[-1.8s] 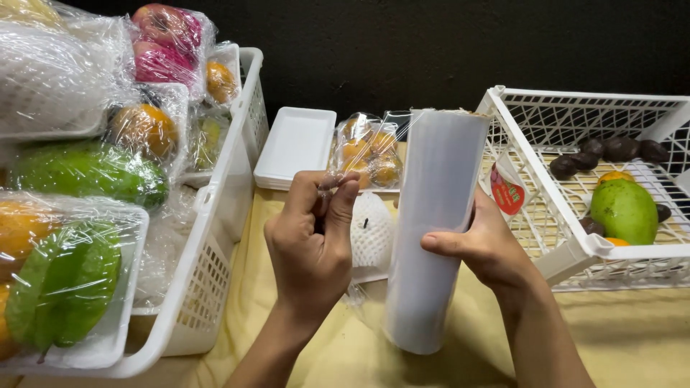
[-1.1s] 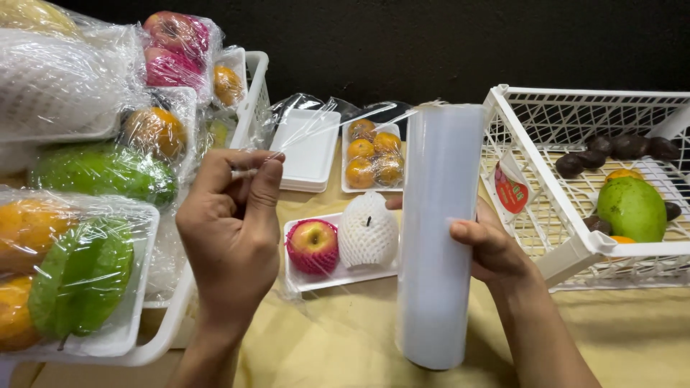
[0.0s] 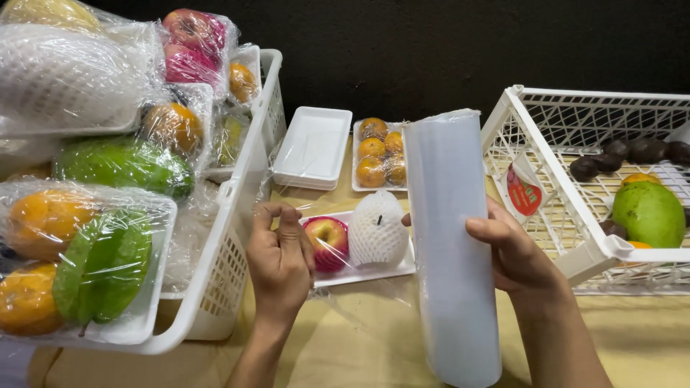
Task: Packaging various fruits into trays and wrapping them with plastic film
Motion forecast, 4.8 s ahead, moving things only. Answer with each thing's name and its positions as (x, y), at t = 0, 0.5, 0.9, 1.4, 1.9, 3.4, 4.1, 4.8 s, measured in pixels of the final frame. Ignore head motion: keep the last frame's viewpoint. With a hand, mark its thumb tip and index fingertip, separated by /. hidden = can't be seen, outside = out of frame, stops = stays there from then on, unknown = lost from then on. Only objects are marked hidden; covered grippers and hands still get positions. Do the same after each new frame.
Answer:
roll of plastic film: (454, 244) (452, 243) (450, 246) (461, 243) (444, 247) (456, 224) (471, 240) (463, 250)
left hand: (289, 210)/(297, 221) (266, 231)/(272, 232) (291, 260)/(251, 245) (308, 261)/(255, 217) (282, 246)/(271, 207) (279, 260)/(280, 218) (278, 262)/(282, 221) (279, 261)/(284, 223)
right hand: (467, 225)/(423, 195) (448, 211)/(433, 186) (458, 219)/(425, 200) (464, 213)/(433, 193) (443, 203)/(426, 182) (417, 191)/(436, 120) (433, 213)/(452, 149) (436, 210)/(469, 173)

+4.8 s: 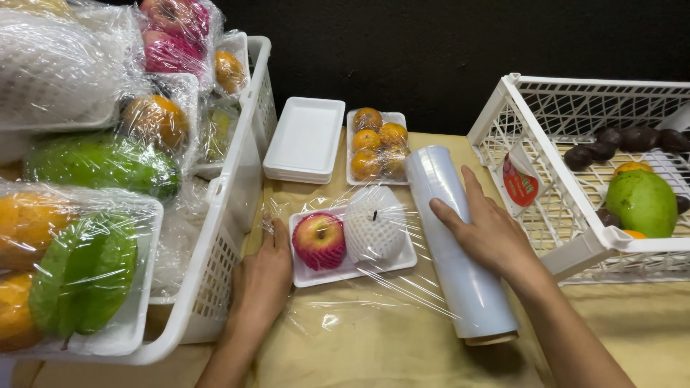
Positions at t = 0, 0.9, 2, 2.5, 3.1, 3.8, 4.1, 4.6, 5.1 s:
roll of plastic film: (459, 244) (483, 223) (485, 232) (476, 231) stops
white foam tray with netted apple and pear: (351, 239) (351, 239) (351, 239) (351, 239) (351, 236) (351, 236) (350, 231) (355, 224) (355, 226)
left hand: (271, 258)/(276, 218) (272, 257)/(275, 219) (272, 264)/(278, 215) (276, 276)/(267, 218) (323, 250)/(284, 221) (318, 252)/(291, 217) (302, 249)/(277, 209) (313, 223)/(298, 197) (324, 220)/(326, 215)
right hand: (432, 203)/(464, 165) (451, 200)/(465, 157) (461, 200)/(456, 179) (461, 206)/(459, 169) (412, 213)/(417, 195) (415, 211)/(412, 193) (424, 212)/(415, 194) (421, 214)/(419, 195) (441, 218)/(441, 192)

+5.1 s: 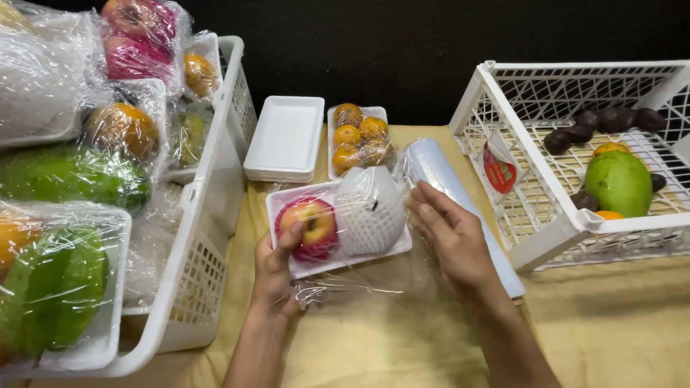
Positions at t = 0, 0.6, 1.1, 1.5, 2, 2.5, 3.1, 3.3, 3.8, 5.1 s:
roll of plastic film: (461, 219) (463, 224) (428, 255) (379, 266) (352, 282) (321, 282) (319, 281) (319, 281) (319, 281) (340, 285)
white foam tray with netted apple and pear: (339, 222) (360, 203) (366, 200) (341, 204) (359, 204) (382, 207) (387, 214) (387, 212) (389, 212) (363, 223)
left hand: (306, 218)/(309, 212) (306, 194)/(323, 189) (286, 180)/(318, 160) (262, 201)/(294, 176) (284, 204)/(322, 182) (318, 197)/(349, 187) (328, 211)/(355, 203) (294, 203)/(347, 184) (269, 219)/(278, 197) (302, 196)/(305, 191)
right hand: (424, 209)/(423, 183) (450, 202)/(467, 172) (418, 223)/(416, 217) (394, 232)/(375, 226) (389, 200)/(372, 203) (386, 148)/(373, 153) (438, 171)/(427, 132) (447, 170)/(421, 138) (458, 162)/(427, 146) (432, 177)/(403, 150)

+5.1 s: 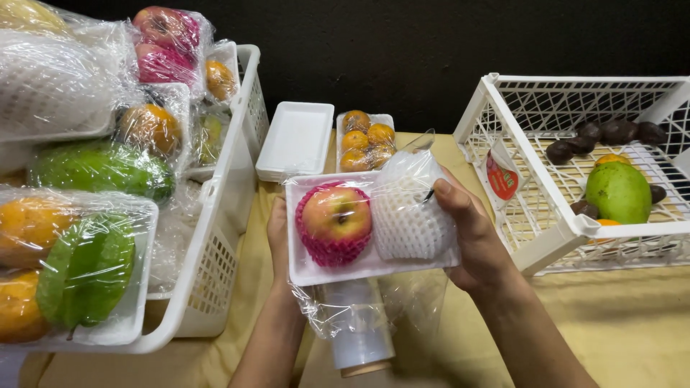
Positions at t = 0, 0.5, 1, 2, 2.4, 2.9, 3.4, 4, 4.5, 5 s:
roll of plastic film: (347, 282) (347, 278) (340, 276) (301, 258) (289, 249) (288, 227) (310, 198) (312, 205) (301, 215) (303, 210)
white foam tray with netted apple and pear: (371, 223) (364, 215) (407, 193) (471, 212) (467, 225) (421, 231) (360, 226) (355, 232) (320, 240) (320, 240)
left hand: (313, 197)/(315, 193) (335, 216)/(312, 200) (337, 247)/(305, 221) (289, 221)/(296, 218) (265, 209)/(284, 220) (257, 174)/(294, 183) (276, 141)/(304, 155) (283, 152)/(298, 161) (271, 170)/(284, 173) (251, 178)/(276, 167)
right hand: (437, 181)/(410, 156) (438, 169)/(394, 170) (487, 157)/(453, 146) (556, 173)/(515, 164) (525, 192)/(501, 173) (456, 198)/(456, 169) (378, 190)/(390, 168) (334, 199)/(359, 194) (348, 190)/(377, 173) (274, 179)/(318, 141)

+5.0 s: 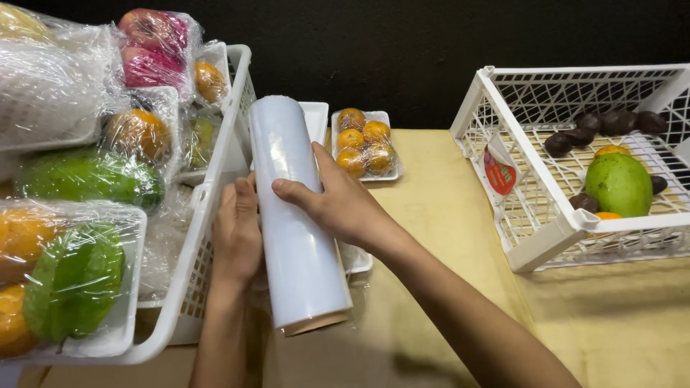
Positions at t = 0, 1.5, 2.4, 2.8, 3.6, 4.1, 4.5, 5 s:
roll of plastic film: (296, 213) (404, 218) (432, 206) (456, 224) (455, 236) (472, 238) (480, 235) (480, 235)
left hand: (243, 182)/(269, 169) (314, 232)/(304, 191) (365, 230)/(355, 176) (373, 240)/(364, 186) (392, 227)/(378, 181) (392, 236)/(381, 185) (388, 236)/(384, 189) (436, 256)/(436, 202)
right hand: (264, 183)/(311, 142) (374, 205)/(404, 190) (397, 185)/(426, 130) (417, 201)/(444, 150) (438, 193)/(445, 168) (458, 197)/(449, 178) (455, 200)/(449, 186) (455, 214)/(442, 206)

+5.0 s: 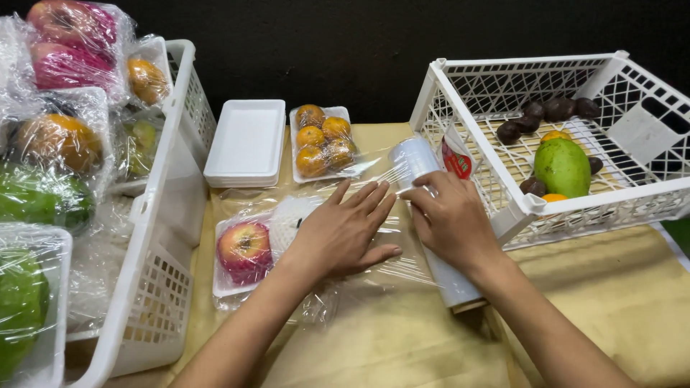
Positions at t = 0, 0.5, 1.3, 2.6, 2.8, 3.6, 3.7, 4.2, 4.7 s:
left hand: (400, 248)/(397, 194) (400, 254)/(400, 198) (403, 252)/(397, 208) (405, 251)/(394, 204) (408, 253)/(398, 207) (401, 226)/(398, 221) (396, 228)/(393, 224) (400, 243)/(390, 240) (405, 249)/(405, 242)
right hand: (416, 204)/(403, 197) (418, 214)/(413, 216) (400, 221)/(418, 227) (413, 219)/(419, 215) (414, 214)/(415, 212) (410, 215)/(418, 216) (408, 214)/(418, 215) (412, 209)/(421, 212) (406, 216)/(419, 216)

